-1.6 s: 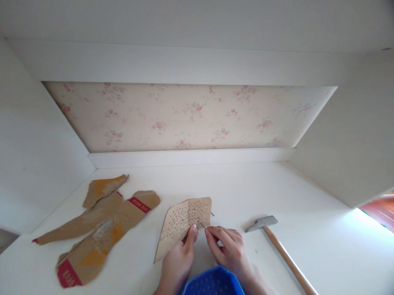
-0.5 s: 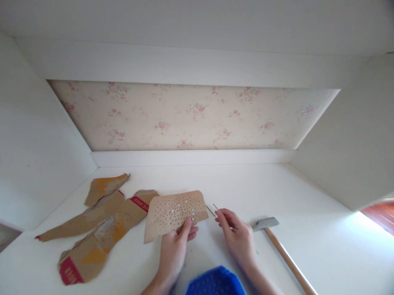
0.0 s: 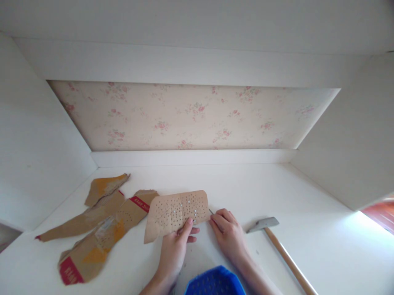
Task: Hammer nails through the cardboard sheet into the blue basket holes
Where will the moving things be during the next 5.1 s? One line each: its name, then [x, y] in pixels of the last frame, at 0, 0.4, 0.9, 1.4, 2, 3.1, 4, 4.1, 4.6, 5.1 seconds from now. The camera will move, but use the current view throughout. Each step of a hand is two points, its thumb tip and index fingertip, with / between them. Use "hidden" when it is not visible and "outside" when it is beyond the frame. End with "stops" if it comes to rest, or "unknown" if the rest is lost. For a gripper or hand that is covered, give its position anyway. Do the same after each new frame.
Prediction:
perforated cardboard sheet: [177, 213] [187, 215] [191, 224] [177, 211] [180, 212] [191, 215] [193, 219] [193, 218] [188, 220] [174, 210]
steel nail: hidden [202, 226] [204, 232] [212, 209] [214, 213] hidden hidden hidden hidden [215, 214]
left hand: [191, 218]/[195, 225] [199, 222]/[199, 223] [201, 233]/[201, 238] [190, 215]/[194, 219] [193, 218]/[194, 221] [196, 222]/[198, 226] [201, 228]/[202, 229] [201, 227]/[201, 229] [200, 226]/[202, 232] [189, 218]/[191, 226]
right hand: [213, 219]/[210, 223] [204, 230]/[207, 239] [207, 234]/[209, 248] [217, 216]/[214, 221] [215, 219]/[216, 227] [208, 233]/[206, 236] [211, 235]/[209, 249] [208, 233]/[206, 243] [211, 230]/[211, 228] [210, 235]/[207, 239]

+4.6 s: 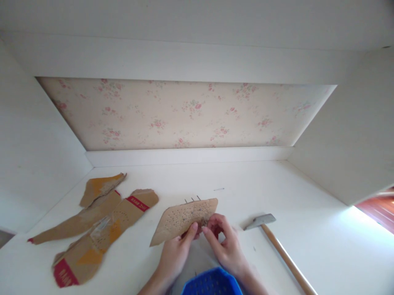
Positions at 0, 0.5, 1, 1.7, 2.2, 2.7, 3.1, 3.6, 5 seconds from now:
perforated cardboard sheet: [185, 219] [171, 209] [173, 207] [183, 213] [197, 228] [198, 233] [198, 233] [199, 234] [193, 223]
steel nail: [202, 226] [200, 225] [211, 210] hidden hidden hidden hidden hidden hidden
left hand: [197, 225]/[199, 230] [186, 217]/[188, 225] [184, 214]/[187, 224] [188, 219]/[191, 224] [194, 222]/[197, 218] [196, 223]/[200, 220] [194, 221]/[199, 221] [196, 223]/[200, 223] [191, 218]/[195, 214]
right hand: [208, 228]/[208, 226] [207, 233]/[204, 238] [217, 214]/[213, 215] [217, 217]/[211, 215] [209, 240]/[200, 225] [205, 240]/[197, 233] [206, 232]/[196, 232] [206, 234]/[196, 235] [213, 219]/[209, 216]

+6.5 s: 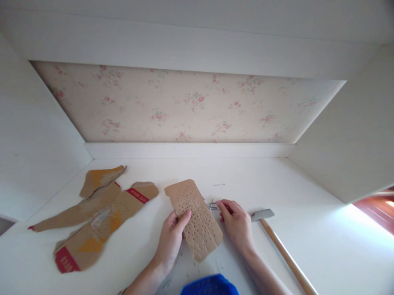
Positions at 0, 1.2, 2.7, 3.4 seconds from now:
left hand: [190, 211]/[192, 209] [192, 215]/[193, 208] [195, 215]/[201, 208] [205, 225]/[210, 227]
right hand: [220, 201]/[217, 205] [216, 209]/[211, 207] [216, 212]/[214, 205] [209, 221]/[207, 227]

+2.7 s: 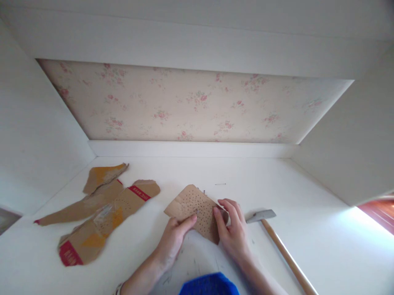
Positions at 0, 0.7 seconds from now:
left hand: [197, 214]/[203, 207] [207, 224]/[212, 226]
right hand: [217, 211]/[215, 205] [210, 220]/[209, 226]

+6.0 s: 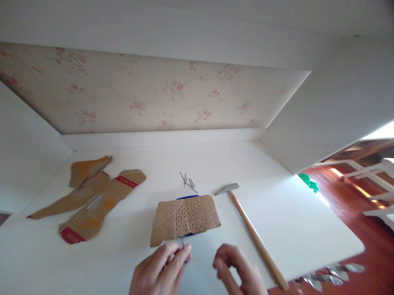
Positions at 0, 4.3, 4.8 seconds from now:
steel nail: hidden [193, 201] [201, 206]

